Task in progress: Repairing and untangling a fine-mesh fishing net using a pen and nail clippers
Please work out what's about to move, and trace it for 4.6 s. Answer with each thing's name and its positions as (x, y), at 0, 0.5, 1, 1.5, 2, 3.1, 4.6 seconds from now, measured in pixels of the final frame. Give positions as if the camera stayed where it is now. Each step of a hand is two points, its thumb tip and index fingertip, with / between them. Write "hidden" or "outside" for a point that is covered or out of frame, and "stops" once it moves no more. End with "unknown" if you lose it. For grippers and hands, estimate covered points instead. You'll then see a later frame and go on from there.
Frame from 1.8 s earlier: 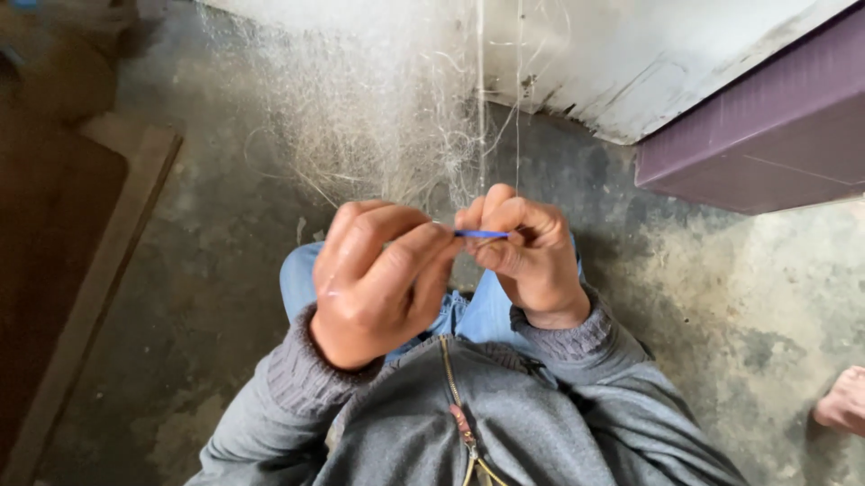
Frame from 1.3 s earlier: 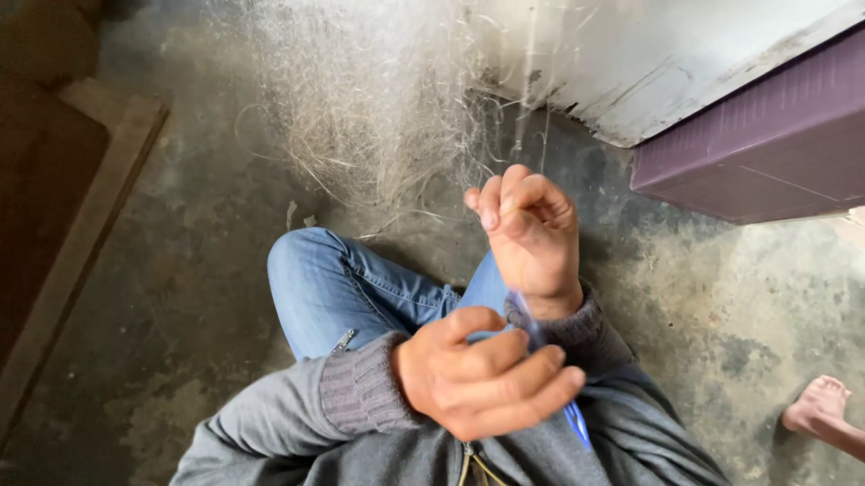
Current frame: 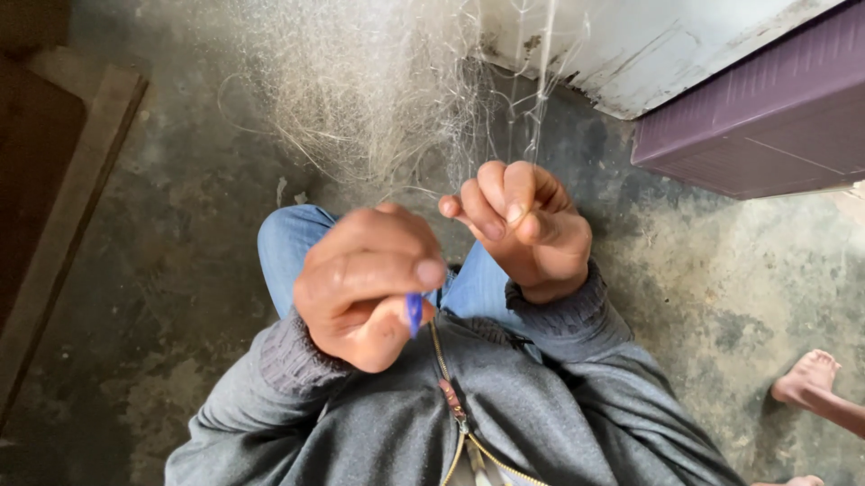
blue plastic netting needle: (414, 311) (380, 266) (415, 340) (501, 325) (489, 217) (531, 222) (500, 313)
left hand: (410, 301)/(431, 274) (382, 272)/(393, 252) (425, 324)/(466, 318) (503, 335)/(518, 292) (469, 223)/(479, 203) (529, 219)/(539, 212) (477, 330)/(522, 266)
right hand: (525, 226)/(524, 222) (517, 216)/(518, 211) (518, 217)/(515, 214) (541, 244)/(517, 187) (555, 203)/(513, 200) (525, 208)/(497, 201) (509, 198)/(503, 190)

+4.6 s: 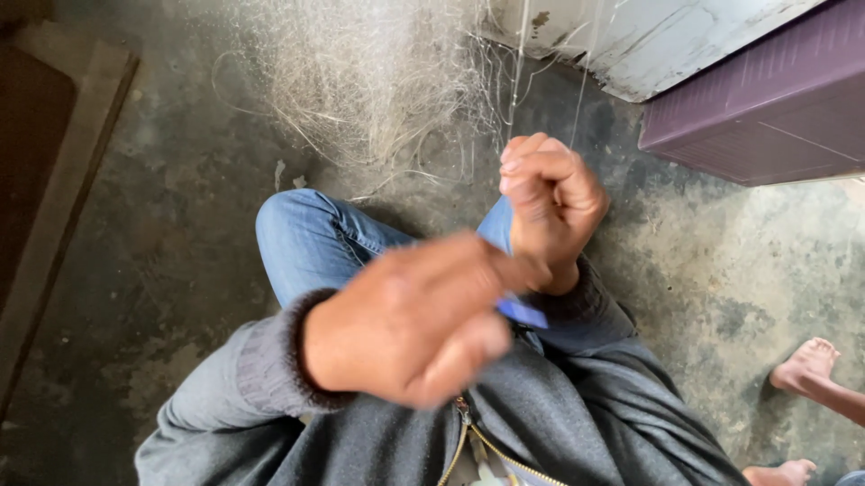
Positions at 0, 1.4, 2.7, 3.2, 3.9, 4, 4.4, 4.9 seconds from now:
blue plastic netting needle: (508, 308) (429, 302) (390, 125) (365, 97) (505, 64) (515, 105) (568, 166) (648, 397)
translucent fine-mesh fishing net: (372, 73) (374, 70) (368, 61) (378, 42) (340, 31) (347, 27) (371, 54) (359, 67)
left hand: (485, 326)/(531, 258) (416, 295)/(454, 274) (414, 131)/(424, 131) (389, 103)/(401, 101) (446, 76)/(461, 81) (464, 86)/(467, 103) (555, 161)/(566, 158) (666, 453)/(689, 440)
right hand: (518, 185)/(511, 176) (509, 165)/(492, 160) (632, 121)/(599, 161) (642, 161)/(587, 193) (587, 195)/(539, 222) (599, 186)/(550, 216) (613, 195)/(569, 198) (518, 165)/(549, 166)

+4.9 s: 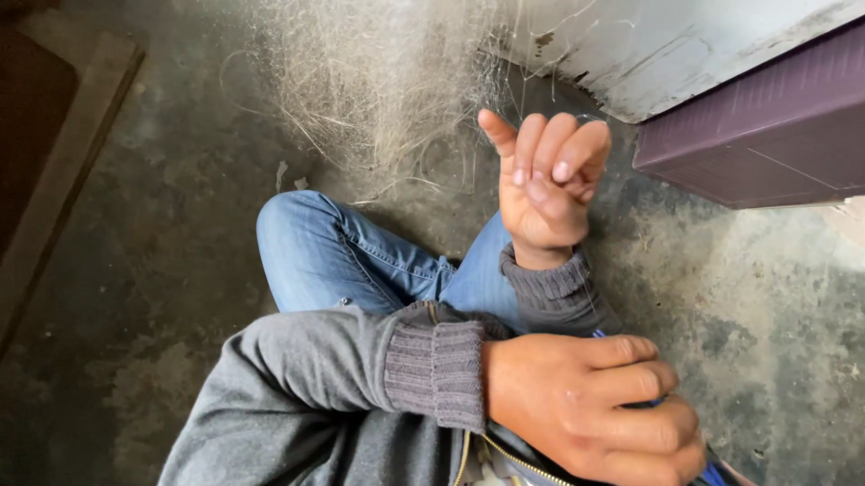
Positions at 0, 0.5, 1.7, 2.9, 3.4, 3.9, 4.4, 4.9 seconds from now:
blue plastic netting needle: (655, 402) (453, 343) (521, 197) (556, 284) (562, 301) (563, 309) (569, 317) (647, 329)
translucent fine-mesh fishing net: (385, 74) (385, 73) (389, 72) (392, 71) (410, 75) (416, 77) (407, 74) (395, 70)
left hand: (675, 456)/(694, 445) (447, 358)/(453, 345) (519, 200)/(531, 175) (548, 277)/(562, 258) (556, 280)/(566, 268) (553, 289)/(564, 274) (568, 295)/(577, 280) (632, 309)/(675, 263)
right hand: (533, 176)/(562, 178) (633, 167)/(564, 197) (660, 205)/(564, 223) (625, 153)/(594, 196) (642, 173)/(601, 217) (649, 184)/(604, 228) (637, 181)/(600, 211) (561, 169)/(571, 150)

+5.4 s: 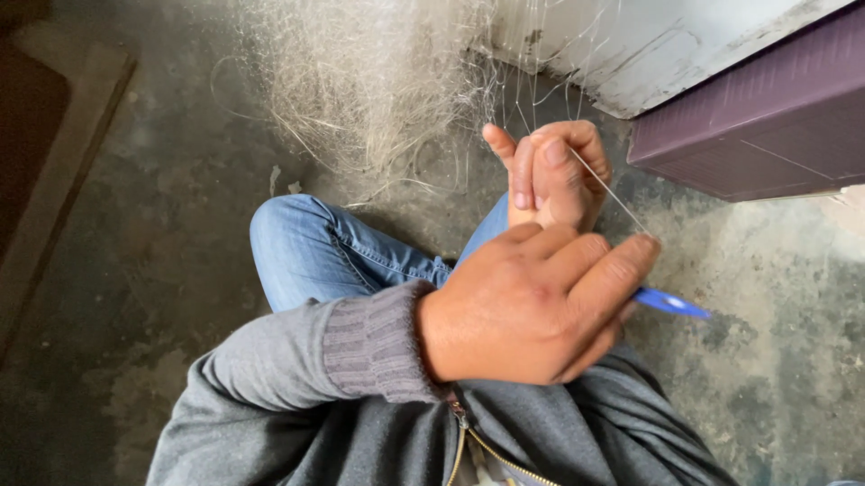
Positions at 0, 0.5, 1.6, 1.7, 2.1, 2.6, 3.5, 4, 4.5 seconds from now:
blue plastic netting needle: (642, 296) (458, 135) (37, 75) (26, 119) (418, 364) (457, 117) (500, 123) hidden hidden
translucent fine-mesh fishing net: (372, 78) (378, 63) (369, 81) (367, 81) (367, 82) (375, 49) (365, 67) (373, 77) (366, 82)
left hand: (624, 299)/(643, 240) (450, 130)/(442, 131) (100, 143)/(163, 135) (57, 190)/(122, 181) (386, 364)/(426, 368) (434, 109)/(444, 96) (511, 144)/(522, 96) unknown
right hand: (567, 148)/(541, 158) (560, 125)/(553, 187) (496, 120)/(484, 114) (491, 125)/(481, 117) (461, 142)/(488, 129) (560, 115)/(520, 147) (530, 132)/(533, 189) (545, 131)/(503, 143) (535, 143)/(503, 142)

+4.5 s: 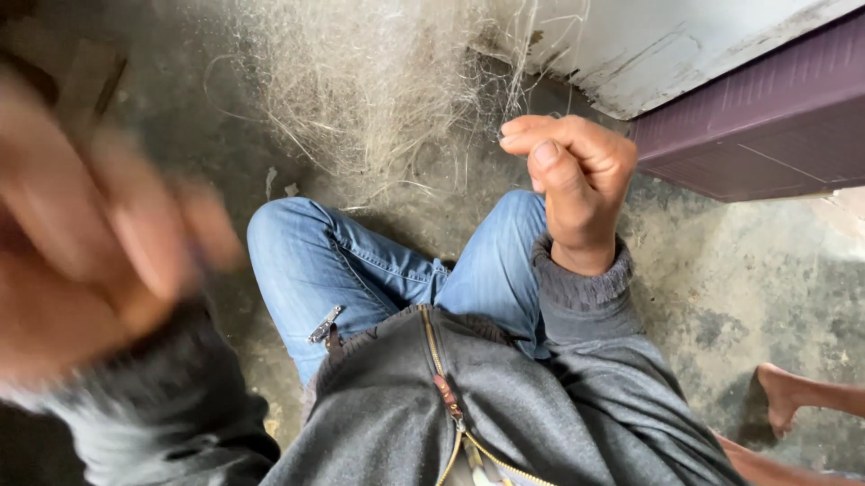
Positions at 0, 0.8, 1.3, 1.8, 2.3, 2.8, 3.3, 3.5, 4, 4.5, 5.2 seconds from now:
blue plastic netting needle: hidden (455, 142) (404, 167) (411, 179) (409, 174) (423, 173) (389, 152) (449, 195) (574, 180) (476, 118) (432, 186)
translucent fine-mesh fishing net: (372, 78) (388, 60) (382, 65) (382, 68) (390, 67) (393, 68) (395, 68) (397, 72) (403, 61) (401, 63) (400, 69)
left hand: (24, 286)/(108, 325) (454, 138)/(467, 137) (402, 170)/(420, 173) (409, 179)/(427, 181) (410, 172)/(424, 180) (425, 175)/(434, 185) (396, 172)/(407, 165) (474, 195)/(463, 167) (568, 159)/(561, 171) (515, 152)/(512, 118) (420, 203)/(446, 189)
right hand: (547, 144)/(512, 141) (608, 107)/(579, 136) (594, 107)/(543, 116) (527, 140)/(460, 129) (615, 122)/(585, 129) (623, 128)/(602, 132) (615, 149)/(594, 149) (612, 158)/(589, 156) (588, 195)/(575, 172) (596, 157)/(579, 156) (612, 168)/(601, 162)

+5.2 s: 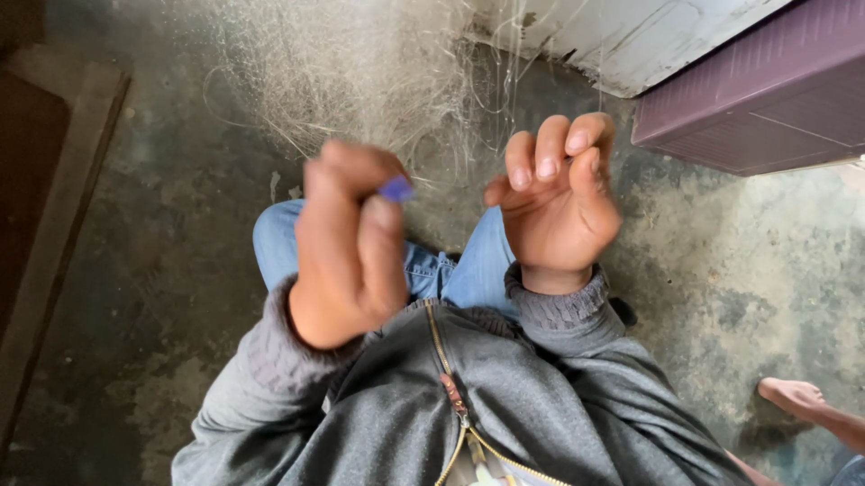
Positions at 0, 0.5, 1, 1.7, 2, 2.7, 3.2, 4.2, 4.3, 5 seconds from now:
blue plastic netting needle: (392, 190) (488, 196) (486, 201) (483, 203) (480, 198) (504, 182) (499, 166) (489, 140) (496, 152) (414, 177)
left hand: (379, 208)/(409, 192) (477, 200)/(473, 189) (476, 204)/(478, 186) (473, 207)/(473, 190) (469, 201)/(474, 184) (524, 182)/(528, 156) (466, 79)/(497, 65) (485, 140)/(472, 131) (495, 153)/(487, 137) (408, 197)/(418, 185)
right hand: (585, 157)/(573, 153) (579, 188)/(573, 183) (571, 194)/(566, 182) (567, 194)/(561, 183) (563, 197)/(556, 189) (535, 189)/(543, 179) (554, 169)/(540, 151) (552, 140)/(541, 146) (552, 143)/(539, 148) (540, 145)/(530, 145)

